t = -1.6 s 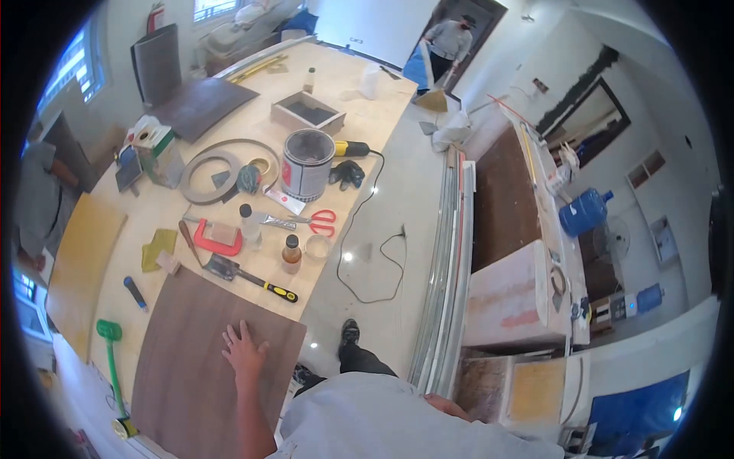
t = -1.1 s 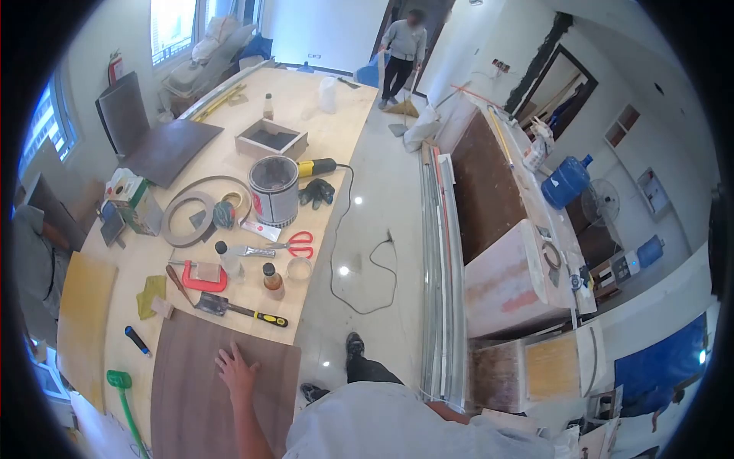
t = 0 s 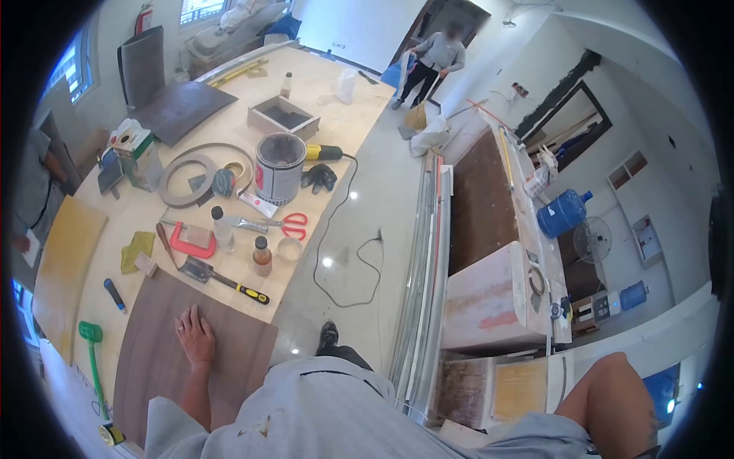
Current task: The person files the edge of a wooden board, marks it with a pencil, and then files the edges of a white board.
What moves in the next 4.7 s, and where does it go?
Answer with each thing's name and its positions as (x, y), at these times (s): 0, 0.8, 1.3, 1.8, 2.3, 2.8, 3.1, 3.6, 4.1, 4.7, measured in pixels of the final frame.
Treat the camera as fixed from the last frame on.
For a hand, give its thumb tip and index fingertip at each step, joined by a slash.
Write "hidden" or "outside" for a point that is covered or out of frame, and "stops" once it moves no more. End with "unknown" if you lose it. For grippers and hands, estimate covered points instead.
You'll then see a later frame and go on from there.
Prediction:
yellow pencil: hidden hidden (387, 318) (360, 340) (380, 342) (380, 326) (357, 327) (316, 331) (307, 338) (308, 339)
left hand: (202, 322)/(192, 307) (203, 322)/(194, 307) (181, 322)/(169, 310) (146, 320)/(131, 314) (177, 353)/(159, 343) (221, 376)/(196, 360) (185, 346)/(168, 328) (183, 328)/(170, 313) stops
right hand: (650, 295)/(648, 284) (669, 292)/(668, 284) (383, 315)/(386, 315) (354, 354)/(356, 353) (357, 351)/(359, 348) (355, 340)/(356, 340) (330, 329)/(331, 327) (296, 329)/(299, 326) (287, 332)/(290, 330) (284, 332)/(292, 331)

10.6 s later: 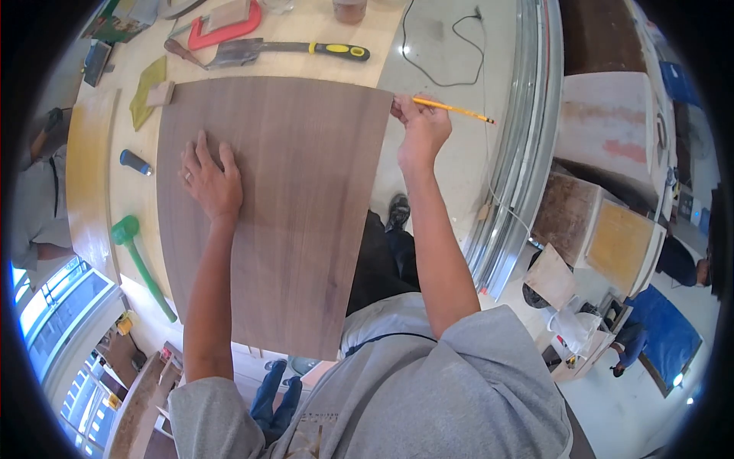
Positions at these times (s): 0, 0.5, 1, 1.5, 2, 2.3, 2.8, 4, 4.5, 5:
yellow pencil: (446, 107) (444, 106) (488, 123) (445, 117) (430, 107) (442, 109) (449, 110) (440, 108) (440, 107) (439, 123)
right hand: (404, 97)/(416, 96) (403, 98)/(414, 95) (447, 107)/(449, 102) (399, 98)/(399, 111) (394, 87)/(395, 98) (397, 86)/(398, 100) (390, 97)/(398, 102) (411, 98)/(418, 98) (406, 99)/(419, 101) (402, 113)/(417, 113)

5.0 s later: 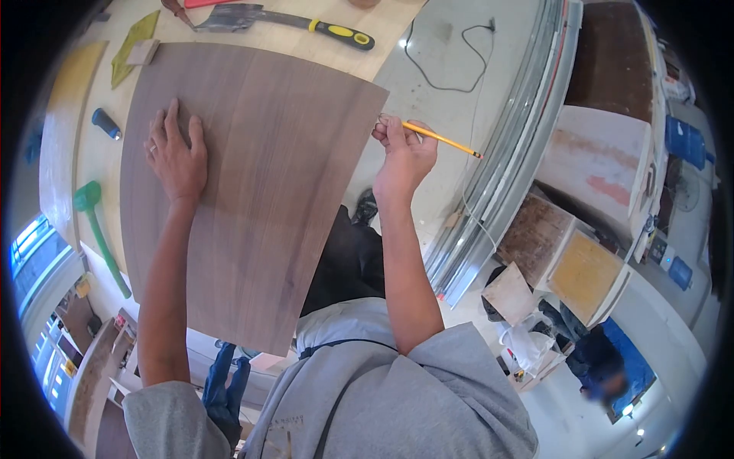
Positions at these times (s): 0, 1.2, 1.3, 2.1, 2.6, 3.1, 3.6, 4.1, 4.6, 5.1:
yellow pencil: (432, 134) (426, 141) (422, 149) (411, 116) (424, 123) (446, 183) (466, 296) (494, 284) (460, 309) (471, 280)
left hand: (194, 119)/(173, 101) (195, 120)/(175, 102) (195, 120)/(174, 101) (196, 120)/(174, 102) (196, 118)/(174, 100) (190, 124)/(169, 103) (378, 172)/(363, 122) unknown
right hand: (395, 116)/(410, 118) (387, 132)/(403, 133) (385, 137)/(401, 137) (388, 132)/(388, 139) (409, 129)/(407, 139) (443, 186)/(440, 194) (458, 296)/(450, 301) (486, 291)/(483, 293) (454, 317)/(454, 319) (467, 279)/(466, 288)

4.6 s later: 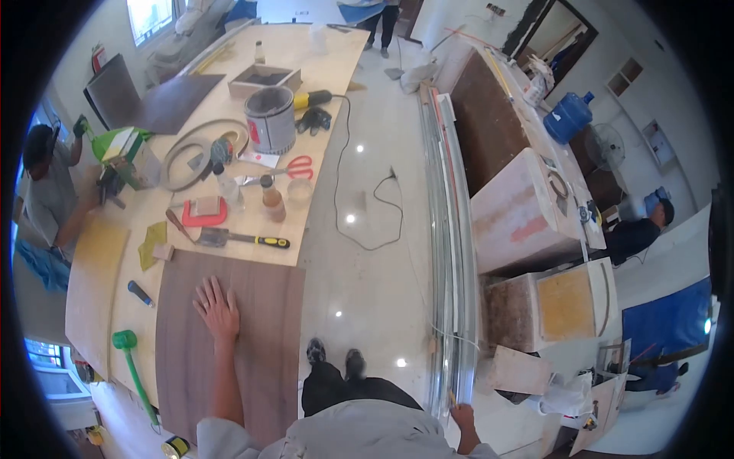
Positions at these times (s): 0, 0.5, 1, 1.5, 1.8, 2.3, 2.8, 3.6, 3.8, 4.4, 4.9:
yellow pencil: (453, 400) (435, 369) (469, 378) (457, 381) (433, 346) (343, 306) (329, 299) (333, 301) (333, 303) (335, 311) (335, 314)
left hand: (231, 294)/(213, 278) (278, 298)/(267, 276) (223, 290)/(213, 271) (238, 367)/(227, 350) (215, 395)/(198, 385) (217, 397)/(202, 391) (216, 397)/(206, 393) (218, 397)/(200, 388) (216, 398)/(201, 390) (218, 399)/(208, 396) (218, 399)/(209, 396)
right hand: (451, 409)/(454, 411) (430, 370)/(437, 378) (462, 382)/(463, 385) (454, 382)/(456, 382) (429, 355)/(430, 357) (330, 312)/(333, 307) (311, 300)/(317, 296) (313, 300)/(320, 298) (313, 302)/(321, 298) (309, 307)/(321, 305) (306, 310)/(323, 310)

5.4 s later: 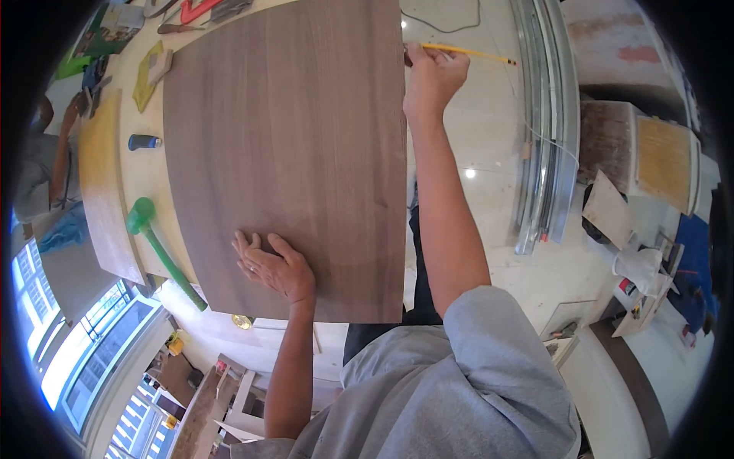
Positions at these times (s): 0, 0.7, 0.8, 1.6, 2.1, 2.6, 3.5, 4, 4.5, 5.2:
yellow pencil: (461, 50) (463, 185) (463, 176) (466, 158) (458, 233) (452, 286) (444, 320) (452, 329) (311, 322) (239, 234)
left hand: (271, 237)/(251, 236) (278, 235)/(259, 222) (279, 235)/(260, 219) (279, 234)/(262, 219) (280, 236)/(263, 220) (281, 237)/(264, 220) (285, 238)/(265, 221) (289, 234)/(265, 217) (316, 316)/(327, 306) (246, 240)/(235, 225)
right hand: (412, 43)/(439, 44) (412, 175)/(439, 171) (413, 167)/(440, 163) (413, 160)/(440, 155) (410, 233)/(435, 229) (408, 282)/(431, 277) (405, 315)/(426, 310) (411, 332)/(426, 321) (359, 358)/(359, 346) (395, 256)/(409, 260)

